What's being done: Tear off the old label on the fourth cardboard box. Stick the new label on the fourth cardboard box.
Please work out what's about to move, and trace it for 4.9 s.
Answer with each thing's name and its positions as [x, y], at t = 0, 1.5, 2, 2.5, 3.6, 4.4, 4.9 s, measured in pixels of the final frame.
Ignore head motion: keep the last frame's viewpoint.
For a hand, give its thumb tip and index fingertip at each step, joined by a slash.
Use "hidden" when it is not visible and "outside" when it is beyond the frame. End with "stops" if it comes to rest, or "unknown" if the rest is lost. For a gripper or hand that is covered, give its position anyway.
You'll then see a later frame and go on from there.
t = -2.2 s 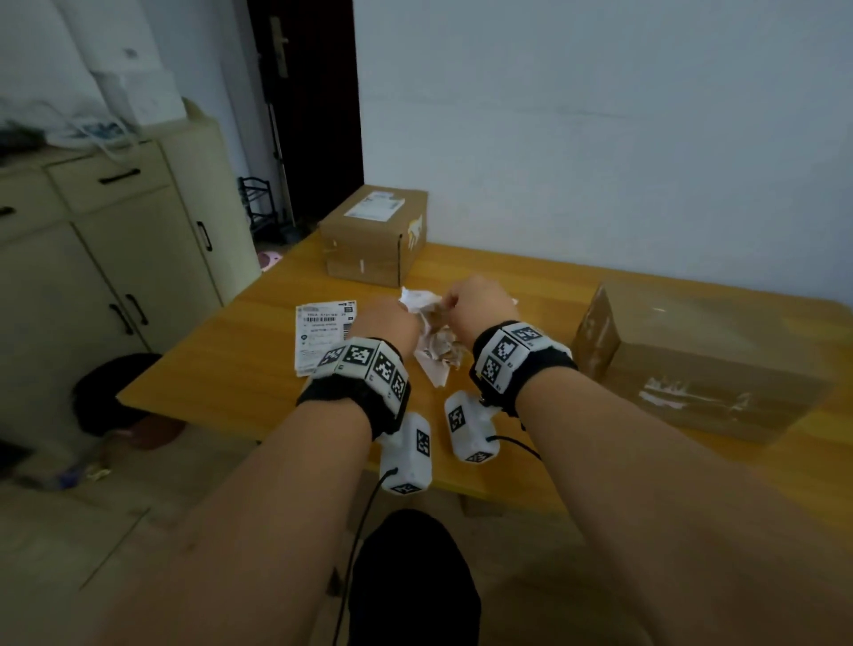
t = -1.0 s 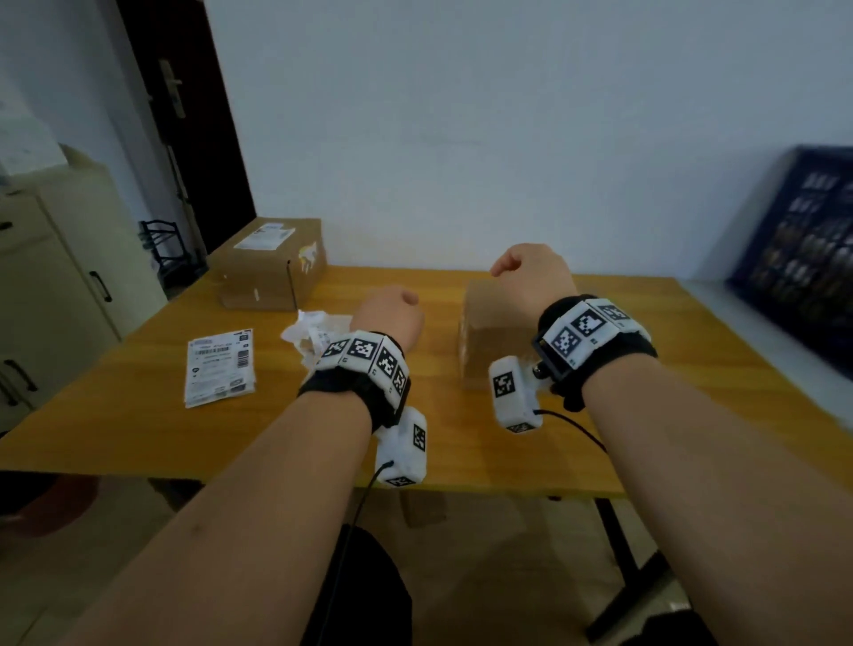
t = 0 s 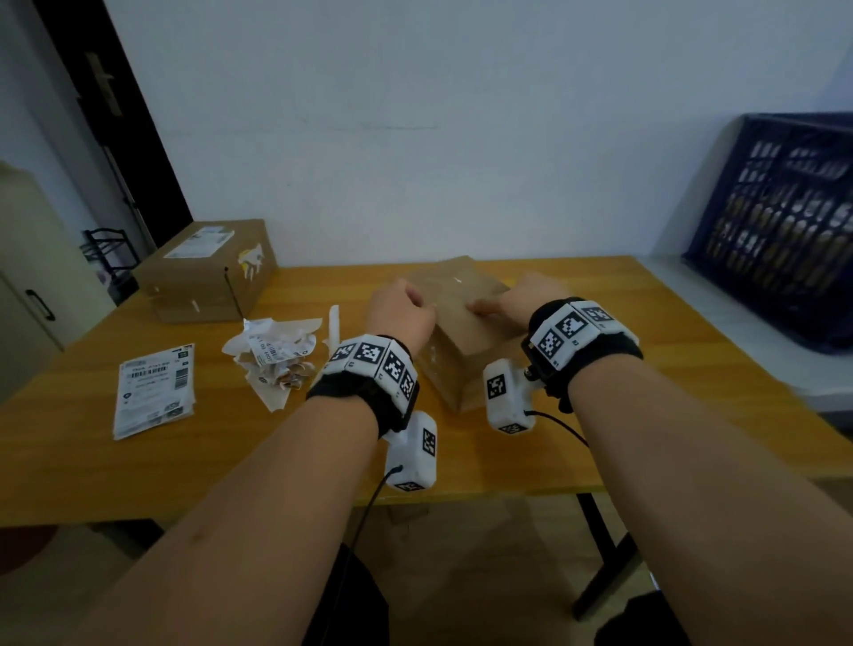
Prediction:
new white shipping label: [155, 389] [160, 386] [166, 385] [163, 359] [476, 302] [494, 316] [494, 316]
left hand: [428, 300]/[421, 297] [117, 418]/[128, 416] [120, 417]/[137, 411] [91, 405]/[120, 377] [465, 328]/[484, 320] [503, 345]/[510, 349] [510, 345]/[508, 347]
right hand: [468, 301]/[511, 312] [171, 390]/[183, 399] [165, 415]/[190, 401] [195, 370]/[200, 390] [496, 331]/[497, 341] [525, 359]/[514, 364] [512, 358]/[507, 364]

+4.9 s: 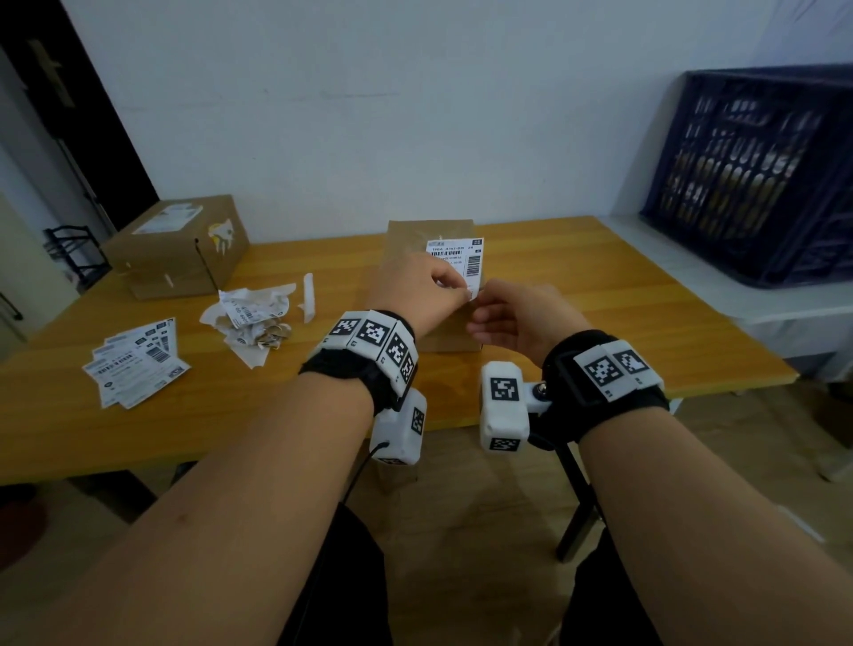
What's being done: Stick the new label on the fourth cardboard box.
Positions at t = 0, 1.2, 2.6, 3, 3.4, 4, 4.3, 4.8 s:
new white shipping label: [457, 264] [457, 260] [462, 264] [462, 260] [431, 243] [250, 216] [156, 229] [142, 235]
translucent label backing sheet: hidden hidden hidden [459, 278] [466, 247] [363, 216] [284, 230] [219, 259]
left hand: [470, 284]/[468, 287] [471, 283]/[469, 290] [452, 280]/[456, 295] [445, 260]/[453, 273] [385, 220]/[391, 226] [150, 216]/[160, 225] [39, 238]/[51, 247] [44, 248]/[53, 253]
right hand: [472, 296]/[468, 302] [473, 296]/[466, 296] [473, 287]/[464, 290] [466, 280]/[472, 286] [475, 263]/[472, 264] [424, 219]/[414, 223] [316, 223]/[312, 230] [268, 274]/[246, 275]

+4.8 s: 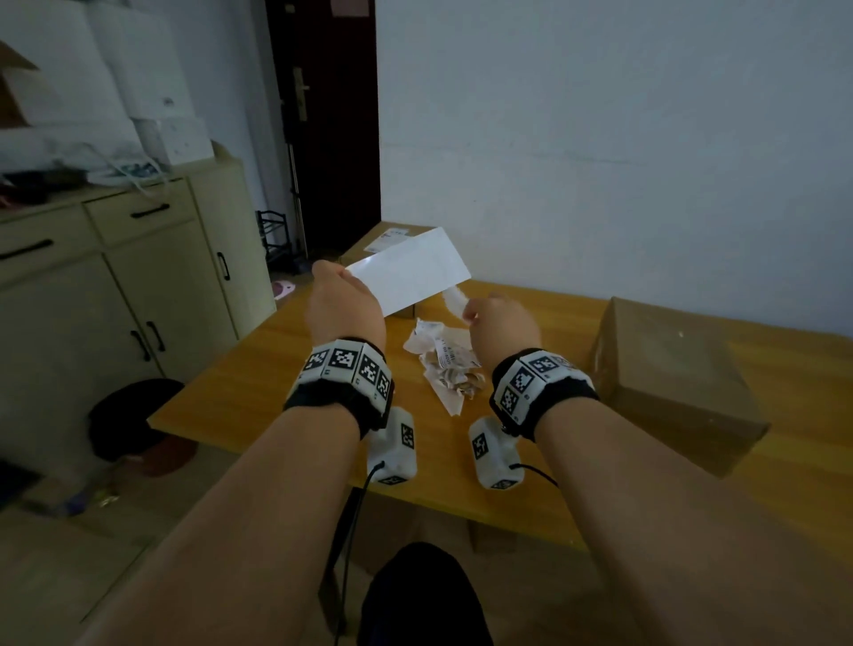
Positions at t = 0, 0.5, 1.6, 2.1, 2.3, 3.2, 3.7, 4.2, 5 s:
new white shipping label: [409, 270] [439, 276] [751, 278] [732, 289] [725, 293] [692, 331] [690, 332] [690, 335] [675, 348]
translucent label backing sheet: [456, 304] [460, 341] stops
left hand: [340, 268]/[340, 271] [373, 261]/[376, 265] [675, 273]/[659, 305] [690, 290]/[688, 292] [686, 296]/[677, 292] [663, 337]/[623, 297] [665, 349]/[626, 301] [661, 355]/[640, 310] [656, 343]/[667, 330]
right hand: [490, 326]/[465, 319] [510, 268]/[502, 274] [767, 297]/[764, 286] [738, 316]/[750, 292] [731, 329]/[738, 314] [698, 353]/[718, 325] [696, 360]/[719, 323] [703, 366]/[717, 320] [695, 342]/[675, 325]

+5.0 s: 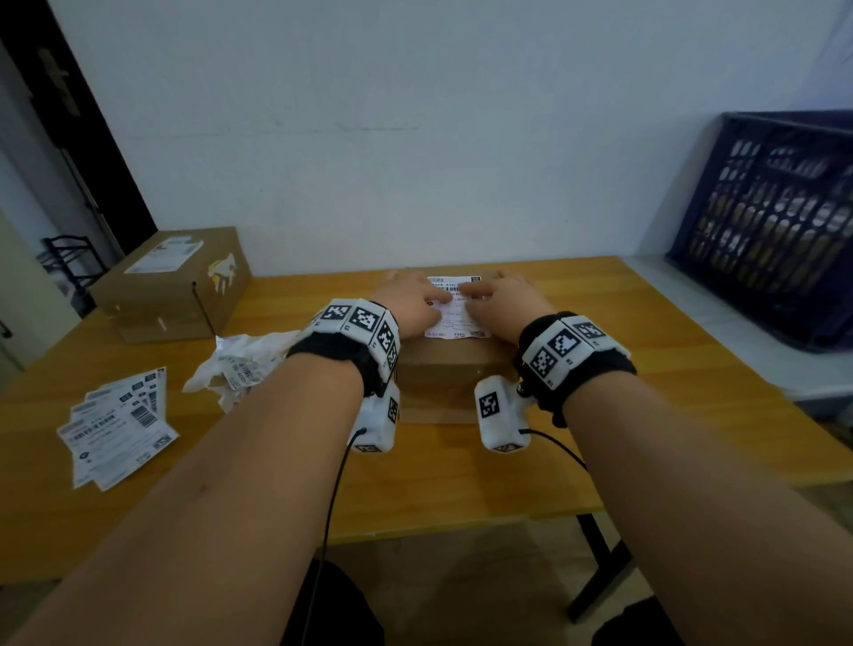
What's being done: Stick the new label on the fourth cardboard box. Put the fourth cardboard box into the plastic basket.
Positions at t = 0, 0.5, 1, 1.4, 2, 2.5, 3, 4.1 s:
plain taped cardboard box: [450, 352] [450, 352] [450, 352] [450, 352] [459, 352] [459, 353] [462, 303] [506, 260]
new white shipping label: [454, 308] [462, 304] [462, 304] [462, 304] [458, 306] [459, 307] [463, 287] [507, 254]
left hand: [437, 308]/[450, 291] [457, 296]/[445, 279] [451, 297]/[449, 275] [455, 295]/[434, 284] [431, 318]/[429, 293] [427, 321]/[413, 295] [436, 309]/[410, 298] [488, 276]/[452, 260]
right hand: [473, 297]/[460, 284] [475, 296]/[481, 270] [481, 298]/[474, 278] [473, 316]/[479, 297] [462, 322]/[474, 291] [488, 333]/[477, 293] [486, 327]/[508, 304] [521, 295]/[535, 275]

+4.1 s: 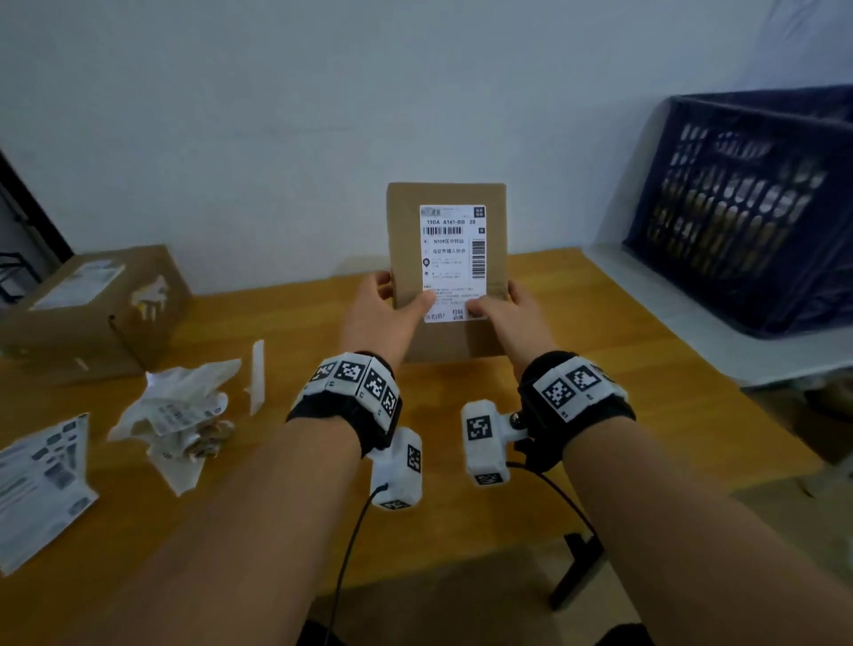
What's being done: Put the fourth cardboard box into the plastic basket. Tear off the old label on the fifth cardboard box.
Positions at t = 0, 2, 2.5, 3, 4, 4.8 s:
plain taped cardboard box: [448, 273] outside outside outside outside hidden
new white shipping label: [453, 262] outside outside outside outside hidden
left hand: [432, 289]/[395, 272] outside unknown
right hand: [471, 305]/[485, 281] outside outside outside [756, 48]/[735, 70] [383, 178]/[379, 200]

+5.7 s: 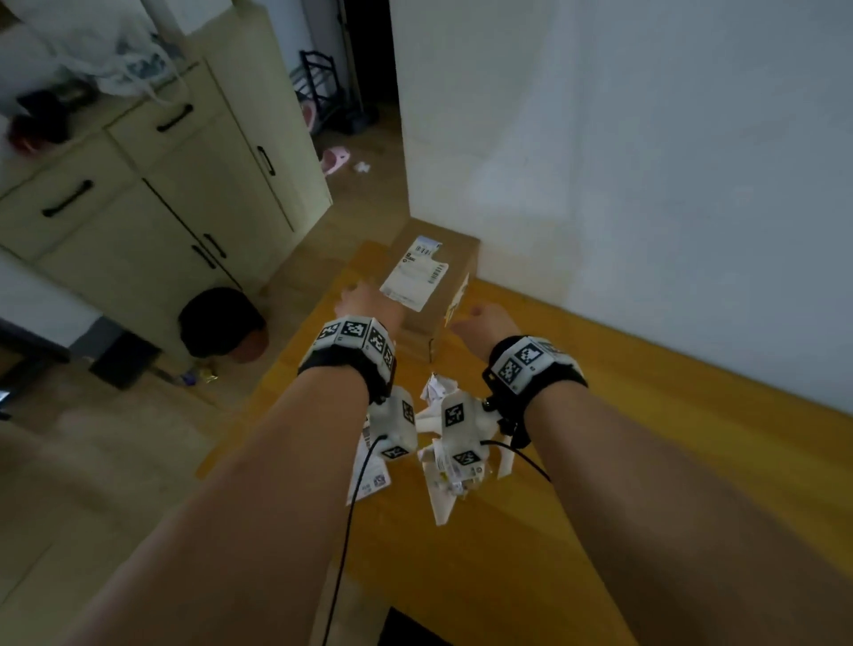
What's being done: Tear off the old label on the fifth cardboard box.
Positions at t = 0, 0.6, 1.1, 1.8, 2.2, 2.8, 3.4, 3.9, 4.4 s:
cardboard box with torn old labels: [426, 282] [446, 288] [647, 365] [643, 464] [641, 456] [645, 499] [647, 506] [640, 502] [641, 502]
left hand: [388, 307]/[380, 300] [415, 293]/[390, 277] [664, 435]/[607, 376] [657, 484]/[617, 441] [648, 478]/[613, 449] [649, 531]/[640, 480] [647, 528]/[633, 489] [639, 520]/[634, 488] [640, 517]/[634, 485]
right hand: [459, 321]/[467, 325] [458, 296]/[471, 311] [689, 405]/[712, 403] [702, 496]/[715, 505] [702, 503]/[703, 507] [713, 570]/[716, 553] [723, 552]/[710, 533] [729, 538]/[727, 526] [723, 539]/[725, 530]

